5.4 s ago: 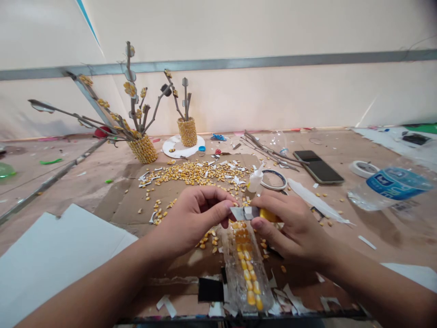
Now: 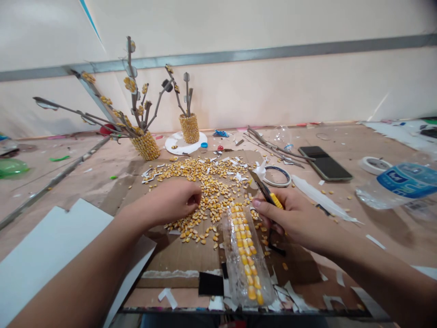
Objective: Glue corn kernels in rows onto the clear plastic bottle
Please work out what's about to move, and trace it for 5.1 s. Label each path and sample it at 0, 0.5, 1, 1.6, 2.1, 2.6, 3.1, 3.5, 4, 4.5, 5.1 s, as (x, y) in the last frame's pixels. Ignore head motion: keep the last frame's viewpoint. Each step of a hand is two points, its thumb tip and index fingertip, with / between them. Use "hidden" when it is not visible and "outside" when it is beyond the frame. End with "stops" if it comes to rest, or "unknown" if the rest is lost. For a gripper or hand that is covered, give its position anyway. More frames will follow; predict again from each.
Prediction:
yellow utility knife: (269, 195) (270, 195) (269, 197) (268, 197) (267, 196) (267, 196) (270, 196) (269, 196) (270, 197) (271, 197) (267, 206)
corn kernel: hidden hidden hidden hidden hidden hidden hidden hidden hidden (207, 182) (227, 195)
left hand: (192, 204)/(194, 209) (189, 204)/(191, 209) (165, 201)/(170, 201) (173, 202)/(172, 204) (182, 200)/(179, 203) (183, 200)/(182, 203) (179, 199)/(181, 203) (180, 199)/(182, 203) (195, 188)/(190, 190) (212, 183)/(209, 180) (231, 196)/(228, 189)
right hand: (248, 202)/(261, 216) (248, 202)/(256, 213) (245, 204)/(257, 215) (245, 204)/(257, 215) (244, 204)/(257, 215) (245, 205)/(258, 217) (248, 203)/(258, 214) (247, 203)/(257, 214) (247, 204)/(258, 215) (249, 200)/(260, 212) (251, 213)/(257, 212)

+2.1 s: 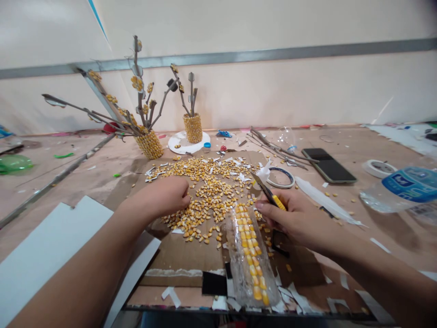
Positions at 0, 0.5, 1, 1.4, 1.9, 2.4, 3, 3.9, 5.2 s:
yellow utility knife: (272, 197) (272, 197) (275, 197) (274, 197) (275, 198) (276, 198) (272, 207) (266, 213) (294, 219)
corn kernel: hidden hidden hidden hidden hidden (213, 181) (233, 194) (238, 205) (250, 218)
left hand: (186, 198)/(182, 202) (186, 199)/(185, 202) (183, 198)/(185, 202) (183, 198)/(185, 202) (199, 187)/(194, 189) (219, 183)/(215, 179) (238, 195)/(234, 189) (255, 210)/(237, 213) (257, 225)/(250, 227)
right hand: (249, 204)/(261, 215) (250, 205)/(262, 217) (253, 204)/(262, 215) (252, 203)/(261, 215) (252, 204)/(262, 216) (254, 200)/(265, 213) (257, 213)/(262, 212) (252, 218)/(254, 217) (255, 216)/(254, 218)

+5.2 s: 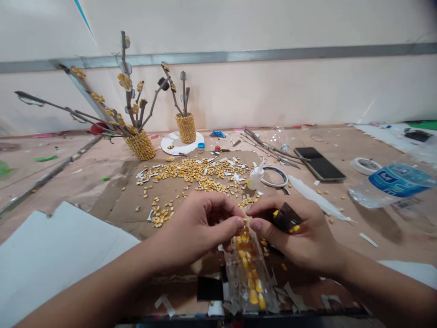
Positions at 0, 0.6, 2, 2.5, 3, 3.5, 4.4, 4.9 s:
yellow utility knife: (288, 220) (300, 196) (273, 245) (271, 242) (271, 229) (272, 196) (268, 193) (268, 192)
clear plastic bottle with rows of corn kernels: (249, 265) (249, 265) (246, 258) stops
left hand: (252, 227)/(245, 230) (244, 216)/(244, 220) (231, 258)/(237, 208) (229, 255)/(237, 209) (228, 256)/(237, 207) (200, 196)/(195, 203) (190, 197)/(189, 202) (165, 178)/(168, 179)
right hand: (250, 218)/(249, 220) (267, 195)/(277, 211) (265, 262)/(274, 269) (266, 259)/(273, 263) (259, 251)/(267, 251) (256, 209)/(260, 210) (250, 203)/(255, 207) (248, 203)/(255, 208)

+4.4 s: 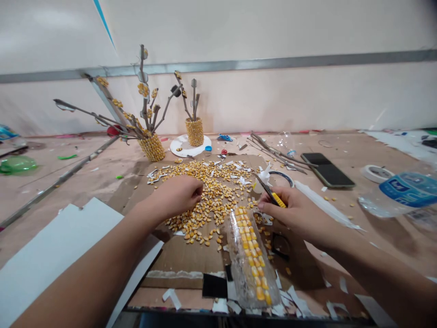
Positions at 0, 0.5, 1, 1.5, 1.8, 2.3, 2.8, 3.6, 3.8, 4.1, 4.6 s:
yellow utility knife: (274, 196) (273, 195) (271, 198) (271, 198) (271, 200) (271, 201) (269, 202) (269, 203) (269, 203) (272, 203) (288, 223)
left hand: (197, 197)/(197, 202) (174, 178)/(177, 179) (175, 177)/(181, 173) (178, 182)/(193, 176) (179, 178)/(193, 167) (178, 180)/(188, 177) (183, 191)/(187, 189) (177, 198)/(176, 198) (176, 197)/(174, 199) (201, 183)/(198, 187) (261, 216)/(253, 217)
right hand: (255, 205)/(261, 209) (253, 205)/(261, 210) (252, 205)/(262, 213) (254, 205)/(261, 213) (253, 206)/(261, 214) (252, 206)/(262, 215) (252, 208)/(260, 217) (251, 207)/(261, 218) (252, 206)/(261, 218) (254, 206)/(262, 217) (254, 218)/(254, 217)

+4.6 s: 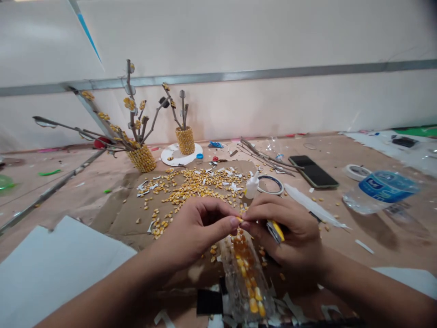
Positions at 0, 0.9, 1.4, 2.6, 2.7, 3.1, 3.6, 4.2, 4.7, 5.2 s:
yellow utility knife: (275, 231) (258, 229) (259, 229) (287, 242) (289, 246) (289, 244) (278, 249) (288, 241) (285, 306) (291, 311)
clear plastic bottle with rows of corn kernels: (247, 275) (247, 275) (247, 275) (247, 275) (247, 275) (246, 266) (245, 264) (240, 253) (234, 249) (234, 250)
corn kernel: (240, 220) (236, 220) (236, 221) (245, 227) (246, 226) (268, 266) (268, 280) hidden hidden hidden
left hand: (249, 226)/(243, 227) (247, 227)/(236, 227) (248, 228)/(236, 230) (248, 229)/(248, 239) (247, 228)/(247, 238) (228, 260)/(232, 212) (227, 254)/(228, 221) (224, 246)/(225, 218) (217, 239)/(222, 215) (218, 239)/(223, 215)
right hand: (243, 228)/(243, 227) (245, 242)/(257, 238) (246, 242)/(257, 238) (250, 235)/(241, 230) (252, 234)/(245, 230) (267, 261)/(278, 268) (273, 274)/(275, 282) (287, 277)/(288, 275) (304, 304)/(286, 319) unknown

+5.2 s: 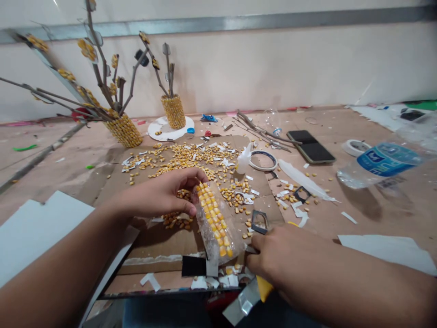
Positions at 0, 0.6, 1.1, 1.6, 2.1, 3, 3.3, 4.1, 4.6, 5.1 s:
yellow utility knife: (266, 274) (272, 279) (258, 213) (251, 223) (252, 226) (248, 225) (248, 226) (249, 219) (254, 189) (260, 182)
left hand: (200, 213)/(207, 190) (199, 214)/(206, 192) (198, 215)/(205, 191) (198, 216)/(205, 191) (199, 215)/(206, 191) (201, 216)/(207, 191) (200, 216)/(207, 191) (201, 216)/(207, 193) (197, 219)/(201, 212) (221, 297)/(219, 294)

